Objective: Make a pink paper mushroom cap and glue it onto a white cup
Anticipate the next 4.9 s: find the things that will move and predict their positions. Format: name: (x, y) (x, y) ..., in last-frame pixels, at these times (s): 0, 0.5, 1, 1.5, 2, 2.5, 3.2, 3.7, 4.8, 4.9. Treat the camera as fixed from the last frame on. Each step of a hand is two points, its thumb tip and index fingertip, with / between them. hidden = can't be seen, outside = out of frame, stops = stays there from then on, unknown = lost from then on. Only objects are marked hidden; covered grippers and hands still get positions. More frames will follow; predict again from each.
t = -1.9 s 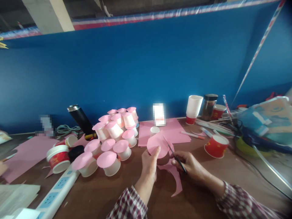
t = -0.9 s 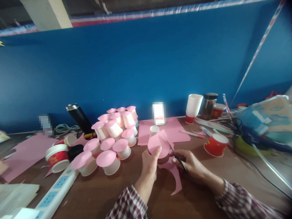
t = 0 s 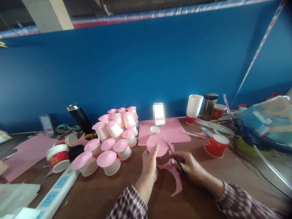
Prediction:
black-handled scissors: (174, 156) (174, 155) (175, 156) (175, 155) (175, 156) (175, 156) (175, 155) (176, 154) (179, 148) (178, 149)
right hand: (170, 164)/(169, 160) (171, 163)/(168, 158) (172, 163)/(168, 158) (171, 163)/(169, 158) (171, 163)/(169, 158) (171, 164)/(169, 158) (171, 162)/(169, 158) (172, 160)/(170, 158) (174, 151)/(172, 150) (174, 152)/(172, 150)

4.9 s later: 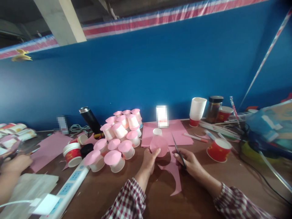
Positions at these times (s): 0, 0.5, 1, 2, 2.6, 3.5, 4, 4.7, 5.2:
pink paper disc: (159, 145) (159, 146) (161, 147) (160, 148) (158, 145) (168, 155) (163, 149) (160, 147) (160, 148)
black-handled scissors: (179, 151) (179, 150) (179, 151) (183, 153) (179, 148) (177, 170) (176, 161) (173, 156) (173, 157)
left hand: (160, 148)/(160, 144) (161, 148)/(161, 145) (161, 149)/(161, 146) (161, 149)/(161, 149) (159, 148)/(160, 147) (166, 157)/(169, 159) (162, 151)/(164, 152) (162, 149)/(163, 148) (162, 149)/(163, 149)
right hand: (174, 154)/(173, 153) (174, 154)/(174, 152) (174, 153)/(174, 153) (176, 153)/(182, 150) (176, 154)/(176, 146) (169, 171)/(165, 162) (170, 163)/(168, 154) (170, 161)/(168, 155) (170, 161)/(167, 157)

